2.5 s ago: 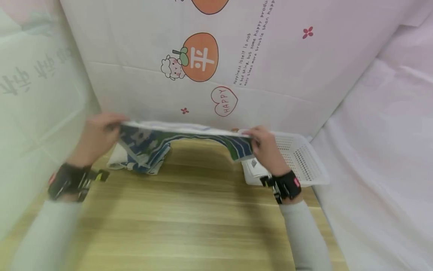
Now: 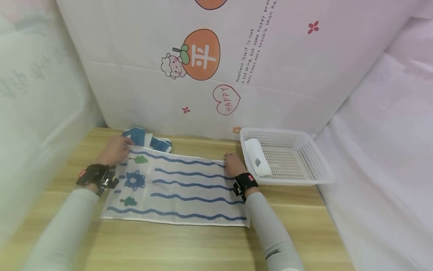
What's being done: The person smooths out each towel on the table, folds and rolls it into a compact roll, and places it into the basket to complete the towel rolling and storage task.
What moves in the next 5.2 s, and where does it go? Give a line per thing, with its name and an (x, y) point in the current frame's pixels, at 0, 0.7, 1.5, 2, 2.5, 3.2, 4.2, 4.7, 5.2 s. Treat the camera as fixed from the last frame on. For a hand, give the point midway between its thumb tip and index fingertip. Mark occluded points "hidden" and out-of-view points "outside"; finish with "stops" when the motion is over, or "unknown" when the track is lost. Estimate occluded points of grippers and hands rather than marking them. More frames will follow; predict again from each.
blue and green wavy-striped towel: (177, 188) (177, 188) (174, 186) (174, 193) (174, 192) (177, 191) (177, 192) (180, 192) (192, 194)
left hand: (135, 147) (128, 145) (117, 165) (115, 204) (127, 191) (137, 186) (120, 190) (126, 175) (162, 166)
right hand: (230, 161) (234, 168) (240, 180) (237, 208) (221, 194) (217, 193) (218, 194) (217, 195) (209, 184)

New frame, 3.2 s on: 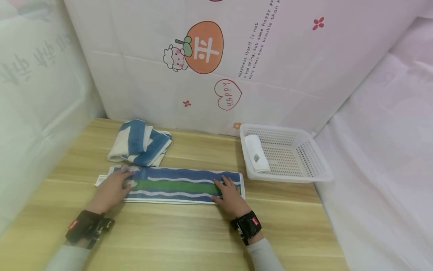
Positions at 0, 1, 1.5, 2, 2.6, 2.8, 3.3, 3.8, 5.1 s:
blue and green wavy-striped towel: (176, 185) (176, 186) (179, 186) (192, 188) (201, 190) (200, 191) (204, 184) (208, 183) (216, 188)
left hand: (136, 179) (118, 183) (126, 168) (162, 159) (197, 171) (202, 172) (215, 177) (205, 178) (202, 176)
right hand: (216, 188) (217, 189) (216, 190) (208, 179) (193, 175) (197, 178) (209, 180) (228, 178) (251, 191)

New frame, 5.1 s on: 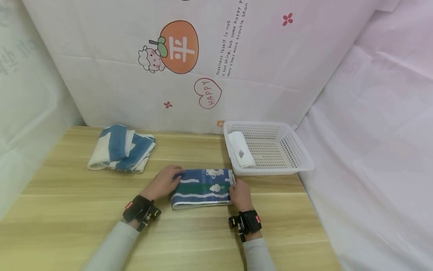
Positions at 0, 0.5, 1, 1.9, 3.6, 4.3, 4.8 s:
blue and green wavy-striped towel: (202, 187) (198, 194) (194, 196) (192, 172) (193, 170) (187, 172) (188, 176)
left hand: (187, 176) (180, 187) (184, 210) (191, 195) (193, 194) (189, 191) (185, 194)
right hand: (237, 187) (231, 184) (211, 182) (198, 182) (197, 193) (194, 193) (192, 192)

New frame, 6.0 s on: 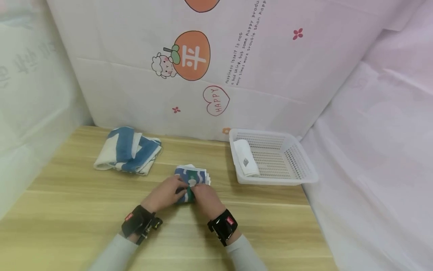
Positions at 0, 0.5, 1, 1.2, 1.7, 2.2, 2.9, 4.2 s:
blue and green wavy-striped towel: (191, 183) (191, 189) (190, 189) (189, 195) (190, 190) (191, 187) (226, 169) (262, 151)
left hand: (192, 192) (193, 191) (192, 188) (192, 190) (195, 183) (193, 190) (224, 166) (247, 179)
right hand: (198, 195) (198, 192) (199, 188) (198, 187) (199, 189) (198, 192) (234, 177) (269, 158)

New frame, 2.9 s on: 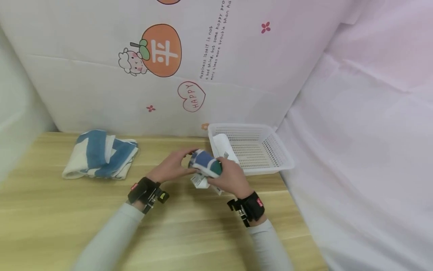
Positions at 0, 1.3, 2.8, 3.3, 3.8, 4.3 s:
blue and green wavy-striped towel: (206, 165) (241, 144) (242, 156) stops
blue and cream Doraemon towel: (100, 156) (100, 156) (102, 155) (125, 161) (132, 168) (154, 170)
left hand: (204, 162) (227, 172) (103, 153) (125, 144) (162, 173) (143, 180)
right hand: (214, 172) (248, 150) (186, 180) (168, 178) (156, 171) (183, 167)

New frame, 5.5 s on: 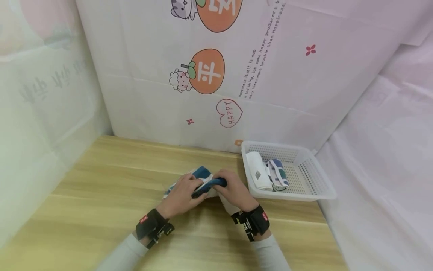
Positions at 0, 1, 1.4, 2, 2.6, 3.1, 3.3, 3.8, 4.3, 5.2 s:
blue and cream Doraemon towel: (202, 184) (196, 187) (198, 189) (196, 178) (190, 156) (185, 188) (185, 191) (190, 207) (187, 201) (182, 199)
left hand: (209, 190) (173, 156) (172, 184) (162, 170) (157, 140) (173, 206) (172, 203) (145, 174) (136, 145) (126, 144)
right hand: (215, 184) (231, 182) (244, 169) (248, 157) (263, 142) (232, 209) (234, 219) (230, 213) (225, 207) (226, 208)

